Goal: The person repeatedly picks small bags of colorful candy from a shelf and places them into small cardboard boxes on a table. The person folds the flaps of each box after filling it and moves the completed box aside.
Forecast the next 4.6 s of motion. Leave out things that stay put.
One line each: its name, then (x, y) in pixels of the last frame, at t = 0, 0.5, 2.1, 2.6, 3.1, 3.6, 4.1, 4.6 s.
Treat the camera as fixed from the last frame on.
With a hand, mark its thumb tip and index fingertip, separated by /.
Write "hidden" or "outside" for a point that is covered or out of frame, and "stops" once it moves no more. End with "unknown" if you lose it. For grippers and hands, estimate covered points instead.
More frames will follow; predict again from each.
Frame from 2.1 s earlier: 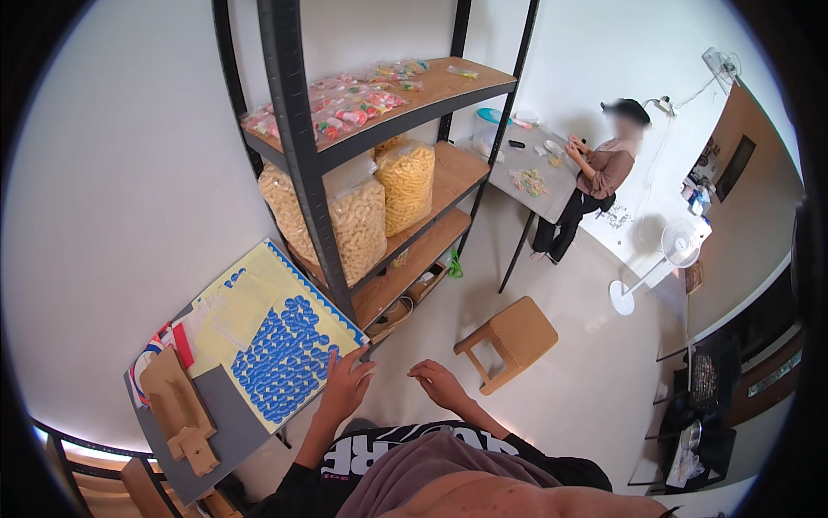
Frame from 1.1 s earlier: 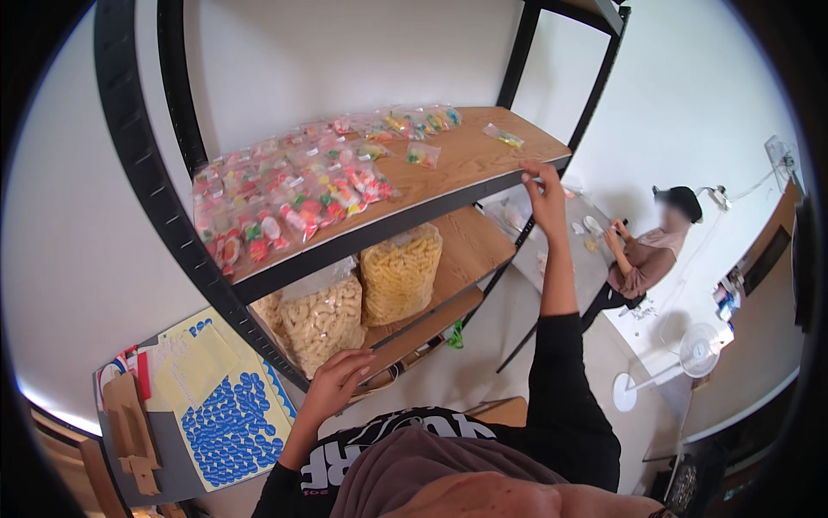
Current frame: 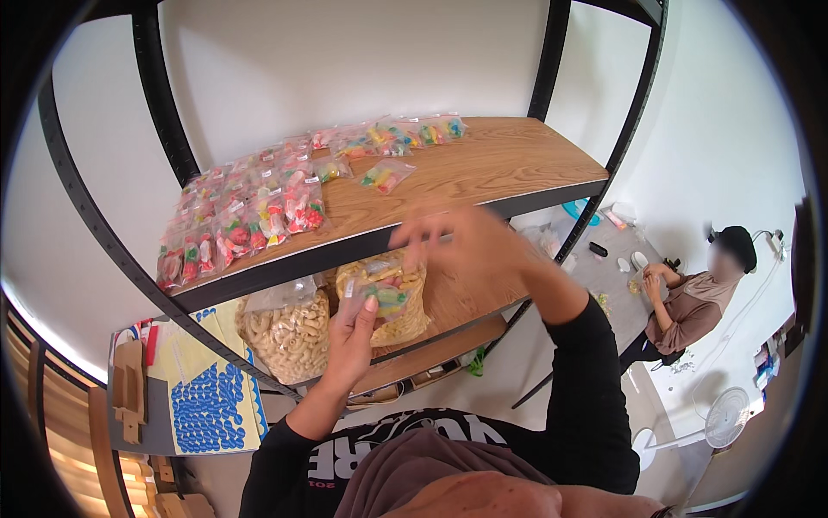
bunch of small colorful candy bags: (382, 298) (375, 326) (399, 326) (391, 330) (367, 337) (381, 333) (378, 337) (394, 335)
small bag of red and pink candy: hidden hidden (478, 143) (453, 110) (441, 113) (446, 115) (440, 113) (449, 196)
left hand: (374, 299)/(386, 280) (366, 323)/(372, 304) (404, 330)/(403, 306) (400, 335)/(396, 314) (382, 343)/(369, 314) (396, 343)/(386, 319) (395, 351)/(381, 320) (417, 354)/(403, 308)
right hand: (418, 243)/(406, 225) (463, 140)/(452, 127) (483, 146)/(497, 150) (447, 106)/(454, 115) (446, 124)/(451, 122) (434, 111)/(443, 115) (447, 124)/(455, 117) (458, 225)/(462, 211)

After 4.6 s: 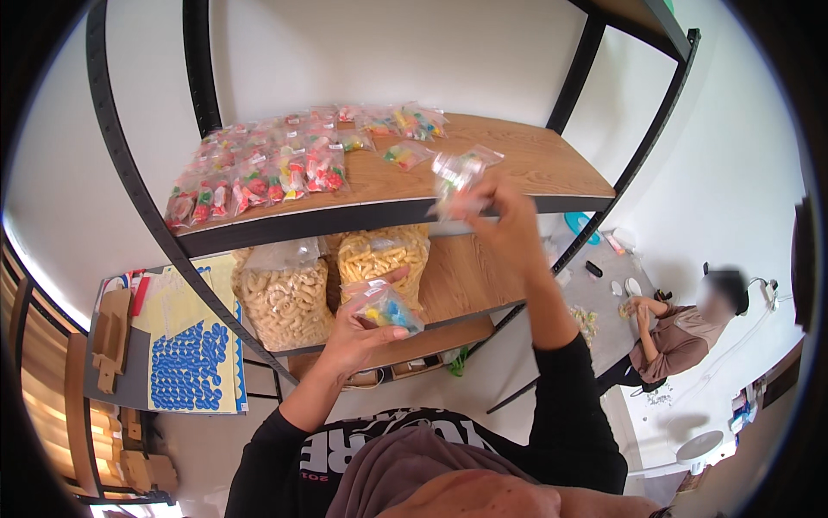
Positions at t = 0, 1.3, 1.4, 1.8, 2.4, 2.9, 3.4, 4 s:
bunch of small colorful candy bags: (386, 310) (391, 324) (386, 323) (382, 329) (379, 331) (355, 338) (300, 343) (180, 411)
small bag of green and yellow candy: (483, 158) (483, 158) (483, 158) (483, 158) (483, 158) (467, 165) (351, 300) (189, 405)
left hand: (406, 332)/(397, 285) (401, 354)/(400, 322) (400, 348)/(396, 319) (397, 353)/(392, 323) (389, 355)/(385, 329) (367, 358)/(363, 331) (316, 353)/(307, 334) (198, 420)/(191, 397)
right hand: (461, 211)/(467, 198) (416, 294)/(411, 296) (422, 291)/(418, 286) (395, 323)/(400, 306) (421, 275)/(424, 253) (458, 198)/(461, 172) (364, 303)/(351, 301) (224, 419)/(193, 424)

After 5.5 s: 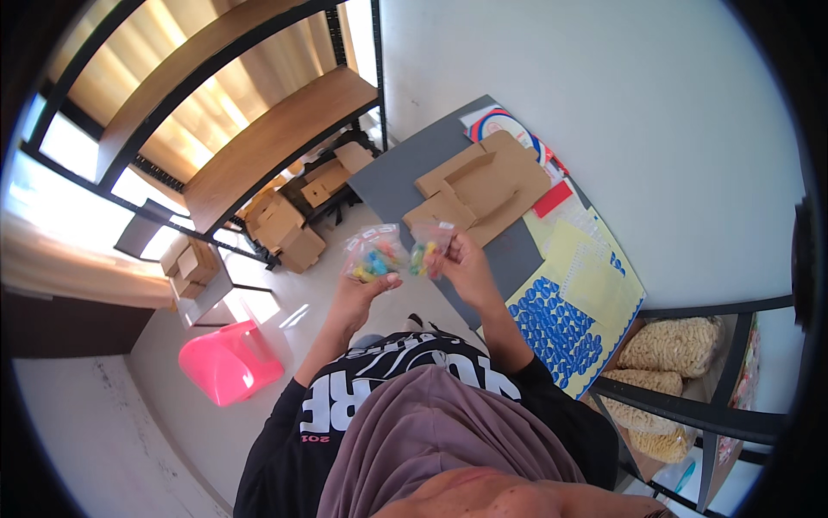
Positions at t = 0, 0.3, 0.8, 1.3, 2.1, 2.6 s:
bunch of small colorful candy bags: (374, 256) (375, 217) (399, 143) (443, 161) (447, 149) (451, 150)
small bag of green and yellow candy: (430, 250) (486, 197) (470, 206) (469, 201) (466, 192) (466, 192)
left hand: (395, 277)/(380, 243) (392, 234)/(382, 204) (408, 159)/(411, 140) (440, 167)/(455, 163) (446, 158)/(458, 153) (449, 159)/(464, 155)
right hand: (428, 254)/(434, 232) (483, 202)/(500, 185) (468, 208)/(493, 197) (472, 176)/(472, 177) (495, 214)/(502, 209) (482, 201)/(486, 194)

